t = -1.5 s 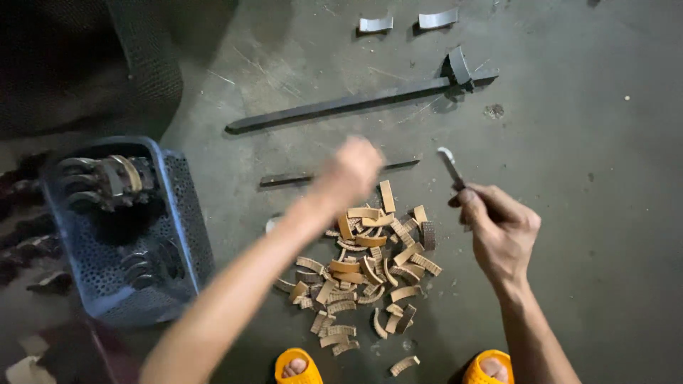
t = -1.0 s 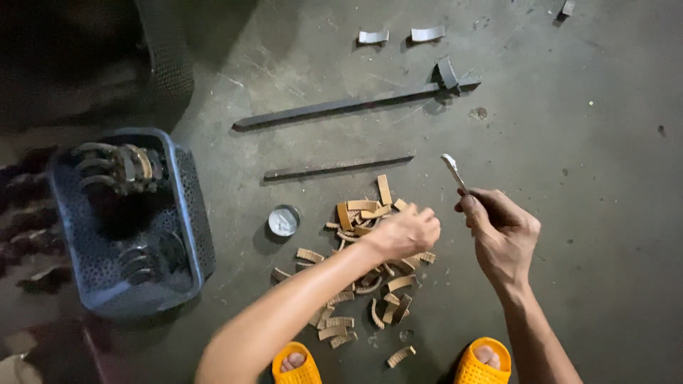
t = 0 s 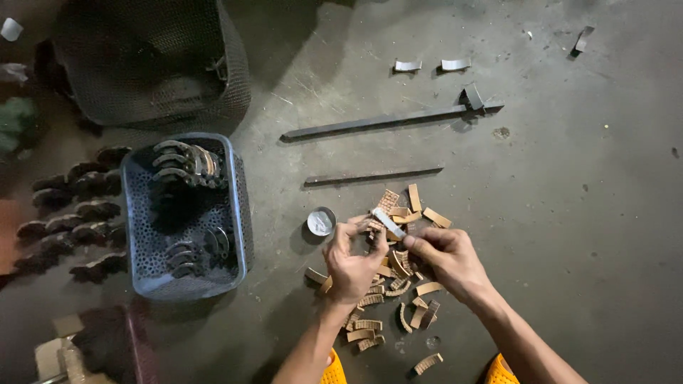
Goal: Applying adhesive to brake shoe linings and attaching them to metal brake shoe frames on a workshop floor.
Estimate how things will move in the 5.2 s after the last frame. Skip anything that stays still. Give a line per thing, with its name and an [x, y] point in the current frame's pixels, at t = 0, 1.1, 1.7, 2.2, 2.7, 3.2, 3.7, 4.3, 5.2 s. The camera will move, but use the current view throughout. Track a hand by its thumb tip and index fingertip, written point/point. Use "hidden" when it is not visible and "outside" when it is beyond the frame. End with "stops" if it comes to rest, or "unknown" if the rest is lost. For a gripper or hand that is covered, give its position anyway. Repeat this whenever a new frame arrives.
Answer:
metal adhesive spatula: [397, 231] [404, 216] [414, 193] [419, 211] [420, 203] [423, 194] [421, 205] [350, 225] [351, 229]
curved brown brake lining: [372, 227] [385, 246] [384, 219] [378, 211] [380, 214] [369, 57] [401, 71] stops
left hand: [382, 231]/[366, 229] [377, 234]/[386, 220] [384, 237]/[375, 225] [377, 233]/[367, 224] [374, 236]/[362, 230] [362, 69]/[356, 67] [323, 159]/[314, 146] [351, 241]/[313, 211] [242, 257]/[235, 251]
right hand: [412, 237]/[405, 242] [421, 221]/[415, 210] [422, 214]/[418, 214] [428, 230]/[422, 227] [435, 216]/[429, 219] [433, 203]/[429, 217] [426, 217]/[427, 207] [359, 228]/[363, 225] [360, 236]/[363, 223]

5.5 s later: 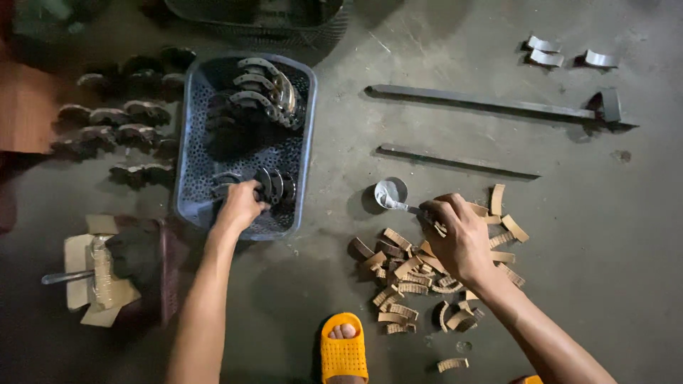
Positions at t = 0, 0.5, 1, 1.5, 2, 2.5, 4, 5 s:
metal adhesive spatula: [409, 209] [449, 200] [498, 278] [514, 281] [513, 288] [510, 277] [557, 215] [448, 240]
curved metal brake shoe: [264, 186] [287, 202] [556, 303] [588, 318] [622, 334] [603, 343] [547, 100] [654, 164]
curved metal brake shoe: [277, 187] [277, 187] [277, 187] [277, 187] [277, 187] [277, 187] hidden [253, 198]
left hand: [266, 204]/[261, 189] [302, 214]/[300, 204] [478, 301]/[470, 276] [483, 308]/[473, 289] [491, 317]/[482, 292] [469, 318]/[472, 303] [495, 125]/[485, 124] [251, 218]/[247, 201]
right hand: [423, 221]/[426, 205] [466, 224]/[461, 207] [529, 292]/[513, 284] [551, 305]/[541, 287] [549, 307]/[542, 288] [539, 290]/[526, 275] [559, 238]/[560, 228] [472, 259]/[471, 241]

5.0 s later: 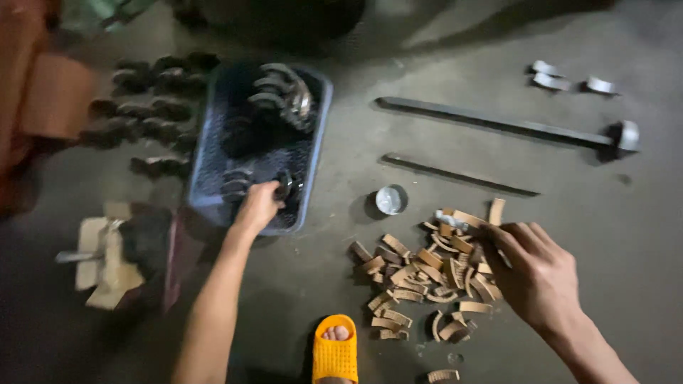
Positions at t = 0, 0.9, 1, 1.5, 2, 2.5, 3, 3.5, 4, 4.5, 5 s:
metal adhesive spatula: [463, 225] [480, 281] [482, 273] [502, 295] [502, 292] [507, 288] [565, 231] [581, 233] [557, 226] [488, 218] [488, 227]
curved metal brake shoe: [283, 187] [523, 277] [523, 278] [522, 277] [534, 300] [524, 322] [542, 289] [577, 114] [579, 121] [649, 179] [649, 179]
curved metal brake shoe: [298, 189] [298, 189] [298, 189] [298, 189] [298, 189] [298, 189] [298, 189] hidden hidden hidden [322, 186]
left hand: [280, 205]/[277, 190] [480, 309]/[474, 288] [478, 308]/[474, 287] [478, 306]/[463, 287] [476, 320]/[465, 298] [452, 328]/[458, 313] [461, 295]/[468, 274] [519, 139]/[514, 138] [518, 149]/[515, 141] [308, 210]/[299, 209] [323, 203]/[320, 194]
right hand: [486, 245]/[485, 227] [507, 293]/[498, 295] [509, 292]/[500, 291] [529, 317]/[523, 298] [532, 314]/[527, 293] [533, 302]/[522, 293] [560, 262]/[569, 248] [577, 255]/[576, 245] [557, 249]/[556, 238] [499, 233]/[508, 228] [504, 247]/[509, 232]

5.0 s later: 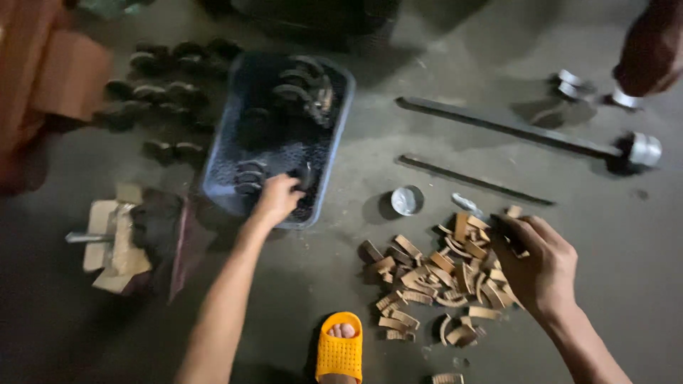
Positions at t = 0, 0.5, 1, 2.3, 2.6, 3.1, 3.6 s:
metal adhesive spatula: [478, 211] [507, 251] [497, 264] [500, 283] [524, 262] [555, 233] [593, 221]
curved metal brake shoe: [301, 179] [460, 244] [514, 276] [508, 305] [501, 296] [498, 154] [551, 104]
left hand: [302, 197]/[300, 188] [430, 270]/[432, 260] [475, 304]/[473, 282] [449, 314]/[462, 298] [451, 309]/[461, 297] [477, 176]/[470, 174] [525, 126]/[517, 116]
right hand: [496, 231]/[500, 216] [533, 270]/[522, 257] [523, 288]/[510, 275] [524, 294]/[515, 286] [537, 283]/[524, 273] [555, 252]/[561, 246] [591, 239]/[594, 230]

